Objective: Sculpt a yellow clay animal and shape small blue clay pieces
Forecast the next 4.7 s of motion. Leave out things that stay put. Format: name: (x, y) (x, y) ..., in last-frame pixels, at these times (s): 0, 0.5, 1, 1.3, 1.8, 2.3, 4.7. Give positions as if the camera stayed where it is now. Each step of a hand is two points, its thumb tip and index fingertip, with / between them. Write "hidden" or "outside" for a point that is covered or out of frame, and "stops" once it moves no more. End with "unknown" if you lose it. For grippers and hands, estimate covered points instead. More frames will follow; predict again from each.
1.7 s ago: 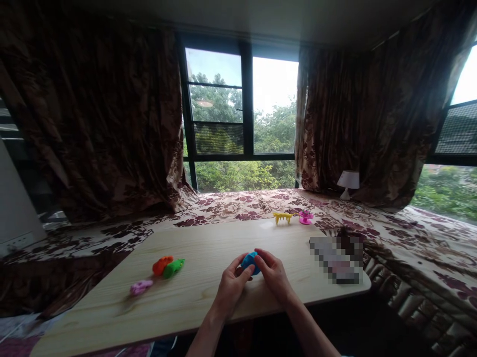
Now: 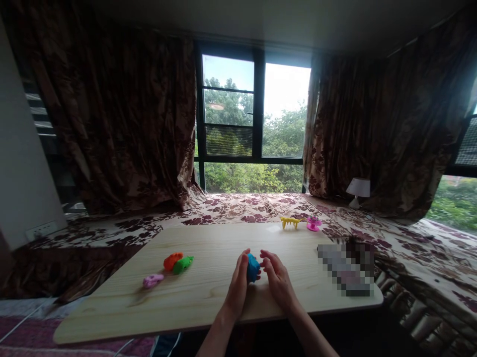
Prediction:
blue clay lump: (253, 267) (269, 260) (252, 276) (258, 275) (253, 272) (268, 270) hidden
left hand: (247, 258)/(253, 252) (242, 256)/(251, 250) (252, 257)/(257, 251) (255, 259)/(263, 260) (251, 254)/(261, 263) (247, 254)/(253, 248) (255, 253)/(268, 252)
right hand: (266, 260)/(260, 252) (272, 252)/(266, 255) (257, 263)/(252, 266) (279, 251)/(267, 252) (272, 252)/(260, 253) (275, 253)/(263, 266) (260, 264)/(255, 258)

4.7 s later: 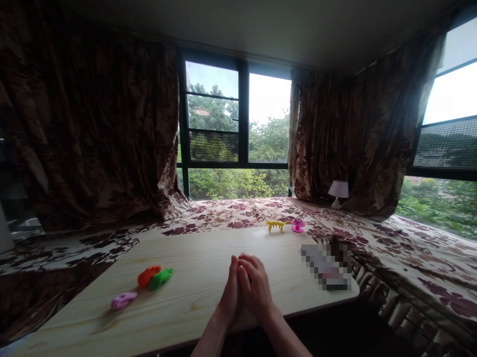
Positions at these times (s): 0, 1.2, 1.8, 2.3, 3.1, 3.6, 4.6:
right hand: (242, 269)/(236, 263) (239, 274)/(236, 258) (248, 264)/(242, 266) (240, 273)/(236, 261) (253, 261)/(248, 251) (250, 265)/(243, 268) (261, 257)/(252, 255)

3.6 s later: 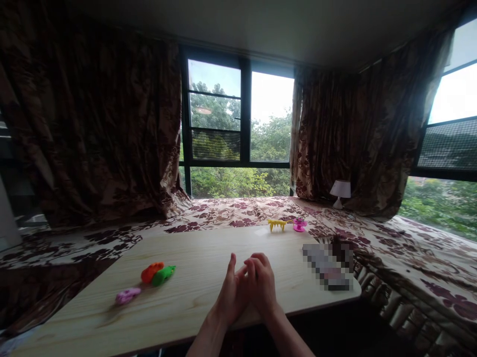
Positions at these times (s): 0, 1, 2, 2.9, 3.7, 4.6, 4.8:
blue clay lump: (243, 273) (245, 272) (242, 281) (254, 278) (242, 282) (244, 278) (245, 270)
left hand: (239, 257)/(258, 259) (250, 264)/(249, 259) (242, 258)/(257, 257) (238, 259)/(253, 257) (241, 262)/(246, 273) (239, 263)/(252, 260) (248, 269)/(250, 260)
right hand: (252, 263)/(245, 266) (263, 255)/(254, 253) (249, 264)/(244, 271) (258, 259)/(250, 272) (262, 258)/(251, 253) (250, 261)/(244, 265) (257, 257)/(248, 253)

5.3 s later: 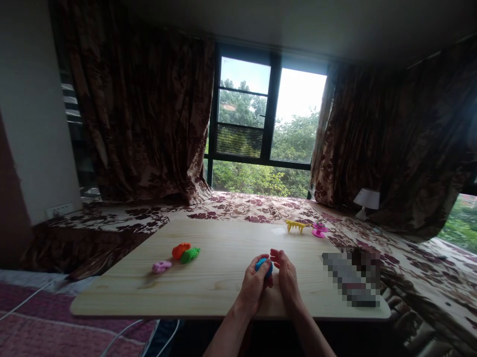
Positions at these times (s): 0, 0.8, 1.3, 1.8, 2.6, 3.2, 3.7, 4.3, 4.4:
blue clay lump: (265, 268) (273, 275) (267, 276) (264, 276) (267, 272) (266, 275) (275, 270) (265, 274) (265, 276)
left hand: (269, 260)/(271, 256) (257, 253)/(269, 252) (266, 257)/(275, 260) (258, 254)/(269, 266) (264, 255)/(278, 256) (261, 256)/(271, 266) (255, 253)/(271, 252) (261, 254)/(277, 257) (264, 256)/(277, 260)
right hand: (283, 252)/(271, 251) (275, 258)/(269, 272) (273, 257)/(268, 250) (275, 259)/(268, 252) (273, 258)/(267, 257) (287, 255)/(273, 250) (280, 258)/(272, 264) (270, 261)/(262, 256) (271, 261)/(263, 253)

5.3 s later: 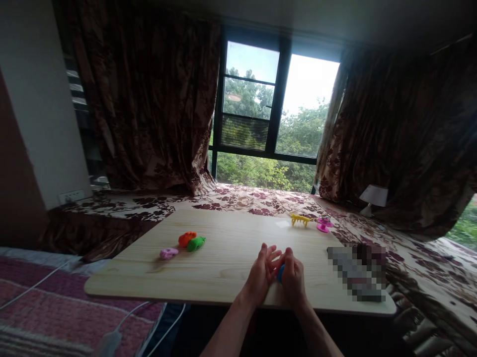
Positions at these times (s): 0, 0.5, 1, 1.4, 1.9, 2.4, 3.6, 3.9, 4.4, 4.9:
blue clay lump: (281, 273) (274, 259) (262, 264) (270, 278) hidden hidden hidden hidden (278, 278) (276, 270)
left hand: (265, 246)/(279, 246) (279, 263)/(274, 249) (268, 274)/(271, 265) (246, 267)/(245, 257) (246, 266)/(245, 257) (246, 265)/(245, 257) (246, 265)/(246, 258) (244, 262)/(245, 256) stops
right hand: (290, 251)/(280, 272) (287, 254)/(279, 251) (264, 259)/(258, 252) (273, 274)/(263, 269) (271, 278)/(264, 262) (264, 263)/(261, 253) (268, 256)/(266, 252) (267, 295)/(256, 277) (278, 281)/(270, 265) (276, 258)/(273, 255)

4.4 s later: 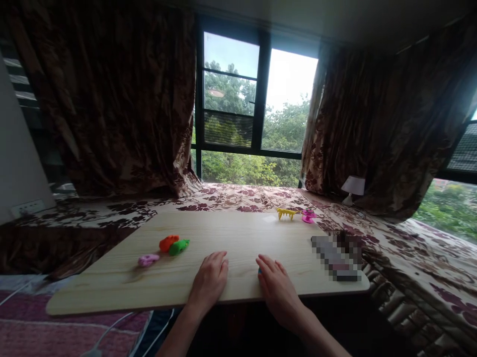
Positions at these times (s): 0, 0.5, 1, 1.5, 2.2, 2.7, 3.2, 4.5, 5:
right hand: (261, 275)/(253, 260) (259, 253)/(257, 250) (242, 251)/(242, 249) (238, 278)/(233, 266) (246, 269)/(243, 261) (262, 279)/(254, 262) (259, 253)/(257, 247) (251, 249)/(252, 244) (239, 267)/(235, 258)

